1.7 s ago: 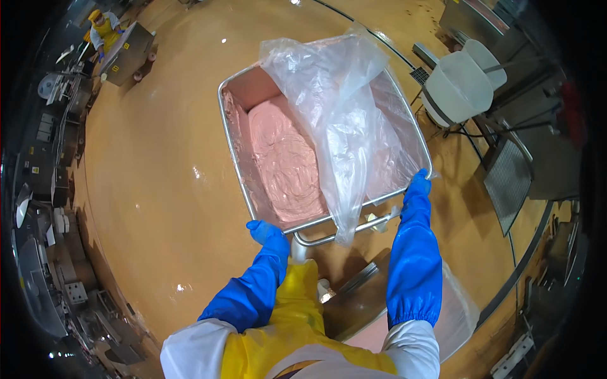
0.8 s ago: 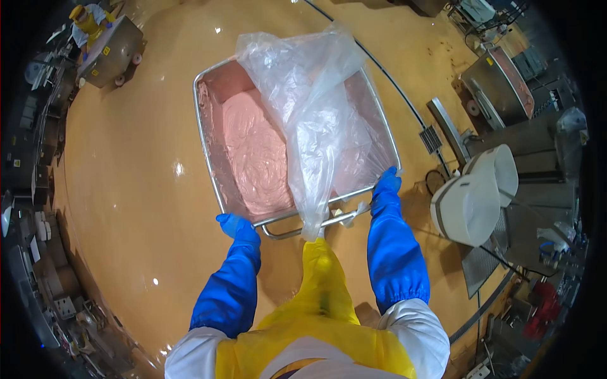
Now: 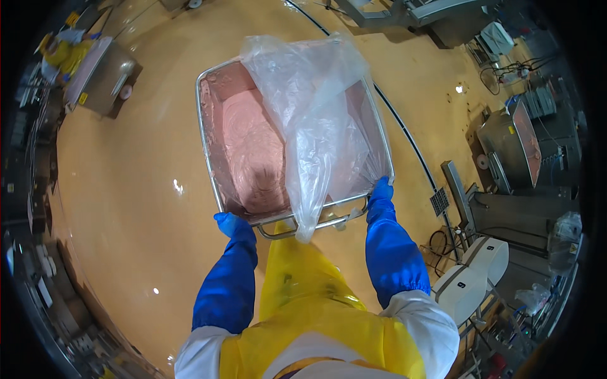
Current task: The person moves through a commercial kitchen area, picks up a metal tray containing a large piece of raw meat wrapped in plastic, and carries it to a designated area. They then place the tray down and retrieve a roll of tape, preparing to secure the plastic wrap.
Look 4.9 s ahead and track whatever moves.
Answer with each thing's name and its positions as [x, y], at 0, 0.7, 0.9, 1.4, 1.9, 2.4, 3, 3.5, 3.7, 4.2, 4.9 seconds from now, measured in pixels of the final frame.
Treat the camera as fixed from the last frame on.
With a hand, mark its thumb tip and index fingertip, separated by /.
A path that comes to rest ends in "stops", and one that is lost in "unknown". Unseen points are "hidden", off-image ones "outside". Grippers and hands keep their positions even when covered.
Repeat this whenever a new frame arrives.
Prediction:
steel meat cart with folded-back plastic sheet: [294, 133] [286, 143] [283, 149] [286, 150] [280, 152] [266, 21] stops
left hand: [218, 212]/[227, 212] [205, 206]/[209, 208] [197, 196]/[203, 199] [196, 164]/[197, 172] [192, 197]/[199, 194] [313, 217]/[309, 211] [375, 257]/[367, 252] [419, 323]/[415, 317] [411, 329]/[406, 324] [410, 332]/[398, 332] [400, 352]/[396, 347]
right hand: [385, 176]/[377, 180] [362, 193]/[356, 198] [348, 208]/[346, 212] [331, 218]/[331, 220] [293, 214]/[305, 216] [332, 297]/[331, 298] [346, 326]/[342, 322] [338, 337]/[336, 333] [342, 339]/[340, 338] [380, 369]/[379, 368] [429, 358]/[429, 356]

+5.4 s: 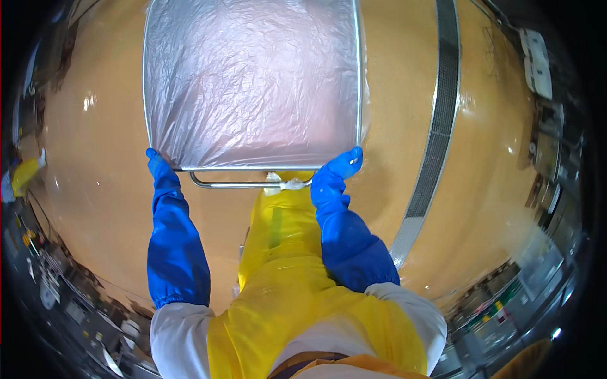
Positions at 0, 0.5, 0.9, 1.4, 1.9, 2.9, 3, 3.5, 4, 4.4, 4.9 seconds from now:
steel meat cart covered with plastic: [254, 81] [230, 55] [210, 31] [186, 22] [144, 37] [71, 101] [67, 108] [52, 135] [44, 150] [42, 155] [37, 154]
left hand: [148, 148]/[164, 155] [160, 167]/[179, 172] [184, 171]/[197, 163] [218, 135]/[226, 124] [186, 120]/[197, 107] [107, 149]/[112, 140] [101, 155]/[106, 145] [85, 178]/[89, 170] [76, 186]/[79, 181] [68, 191]/[71, 185] [56, 188]/[61, 186]
right hand: [357, 149]/[354, 146] [371, 107]/[363, 105] [350, 23]/[350, 24] outside outside [109, 18]/[116, 19] [103, 26]/[111, 27] [77, 65]/[86, 57] [63, 92]/[69, 85] [60, 103]/[65, 96] [57, 122]/[62, 117]

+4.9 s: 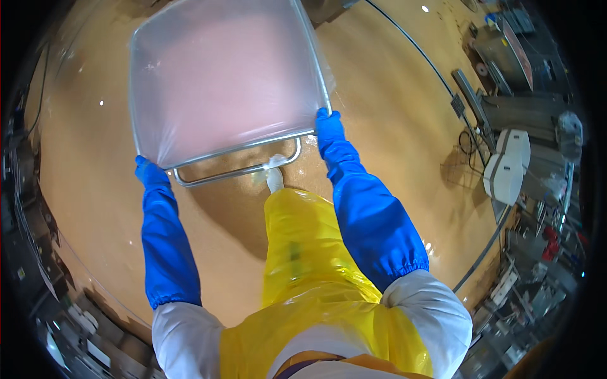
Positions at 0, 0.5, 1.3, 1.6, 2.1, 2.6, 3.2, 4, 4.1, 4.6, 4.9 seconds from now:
steel meat cart covered with plastic: [228, 78] [239, 64] [353, 97] hidden hidden hidden hidden hidden hidden hidden hidden
fuller steel meat cart with taut plastic cover: [373, 368] [373, 368] [373, 368] [373, 368] [373, 368] [373, 368] [350, 370] [351, 371] [354, 374] [362, 376] [368, 375]
left hand: [139, 156]/[148, 157] [117, 135]/[128, 136] [329, 198]/[321, 192] [363, 229]/[351, 223] [382, 331]/[377, 325] [344, 354]/[338, 349] [323, 366]/[317, 362] outside/[317, 376] outside/[319, 378] outside/[322, 378] outside/[329, 376]
right hand: [322, 110]/[328, 116] [281, 122]/[289, 127] [365, 313]/[361, 313] [338, 339]/[334, 334] [281, 364]/[279, 359] outside outside outside outside outside [367, 377]/[368, 374]

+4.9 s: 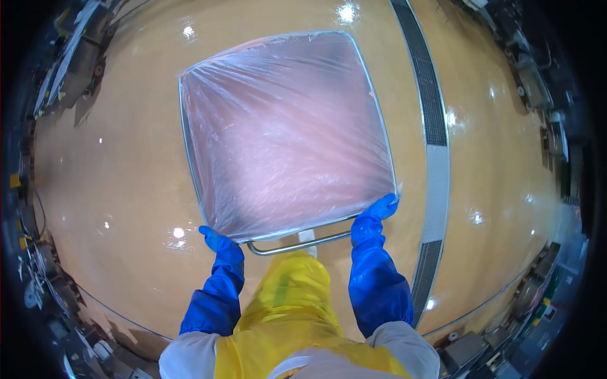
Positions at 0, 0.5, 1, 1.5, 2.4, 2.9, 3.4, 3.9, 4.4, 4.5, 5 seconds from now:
fuller steel meat cart with taut plastic cover: [289, 137] [289, 109] [283, 85] [268, 72] [228, 45] [222, 31] [226, 23] [234, 28] hidden hidden hidden
left hand: [201, 227]/[214, 220] [228, 208]/[240, 203] [235, 187]/[245, 187] [227, 173]/[238, 173] [199, 153]/[210, 154] [282, 229]/[296, 235] [308, 219]/[320, 216] [398, 216]/[399, 207] [410, 256]/[404, 247] [408, 263]/[403, 255] [429, 297]/[425, 296]
right hand: [393, 194]/[397, 190] [399, 133]/[398, 128] [380, 99]/[378, 92] [364, 88]/[364, 82] [310, 58]/[314, 52] [287, 61]/[295, 58] [279, 59]/[290, 62] [298, 177]/[285, 169] [306, 260]/[302, 252] [307, 263]/[307, 255] [335, 352]/[333, 347]

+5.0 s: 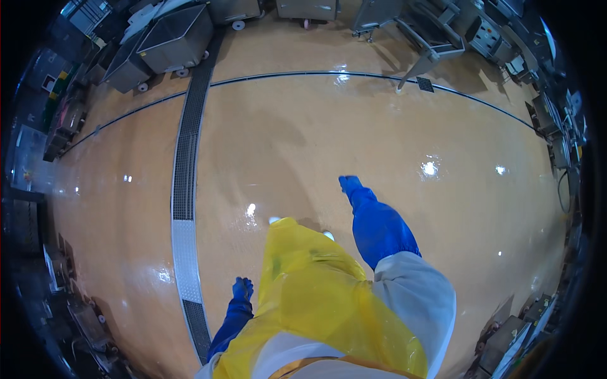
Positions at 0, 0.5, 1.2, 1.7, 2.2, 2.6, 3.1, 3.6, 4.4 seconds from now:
steel meat cart with loose plastic cover: [306, 9] [306, 9] [286, 27] [270, 32] [267, 47] [267, 44] [275, 43] [280, 44] [288, 77]
left hand: [238, 276]/[246, 282] [207, 209]/[213, 213] [197, 108]/[200, 116] [197, 78]/[199, 86] [217, 51]/[218, 57] [234, 30]/[235, 37] [251, 14]/[251, 21] [278, 8]/[277, 14] [339, 23]/[336, 32]
right hand: [338, 178]/[341, 184] [289, 96]/[292, 100] [287, 24]/[291, 25] [225, 62]/[231, 53] [219, 86]/[222, 81] [215, 86]/[221, 83] [218, 71]/[217, 84] [230, 68]/[238, 76] [218, 48]/[214, 55]

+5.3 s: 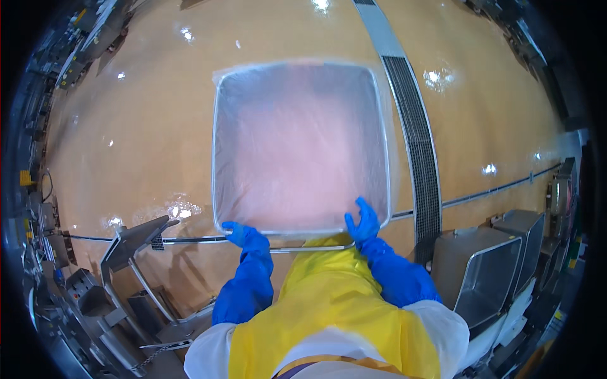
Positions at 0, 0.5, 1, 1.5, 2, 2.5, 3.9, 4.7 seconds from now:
steel meat cart with loose plastic cover: [301, 150] [301, 96] [289, 41] [275, 3] outside outside outside outside
left hand: [226, 225]/[226, 224] [225, 160]/[229, 170] [222, 98]/[228, 109] [222, 44]/[222, 53] [228, 10]/[231, 18] outside outside outside
right hand: [347, 218]/[360, 202] [349, 141]/[361, 127] [331, 67]/[341, 56] [314, 16]/[322, 9] outside outside outside outside

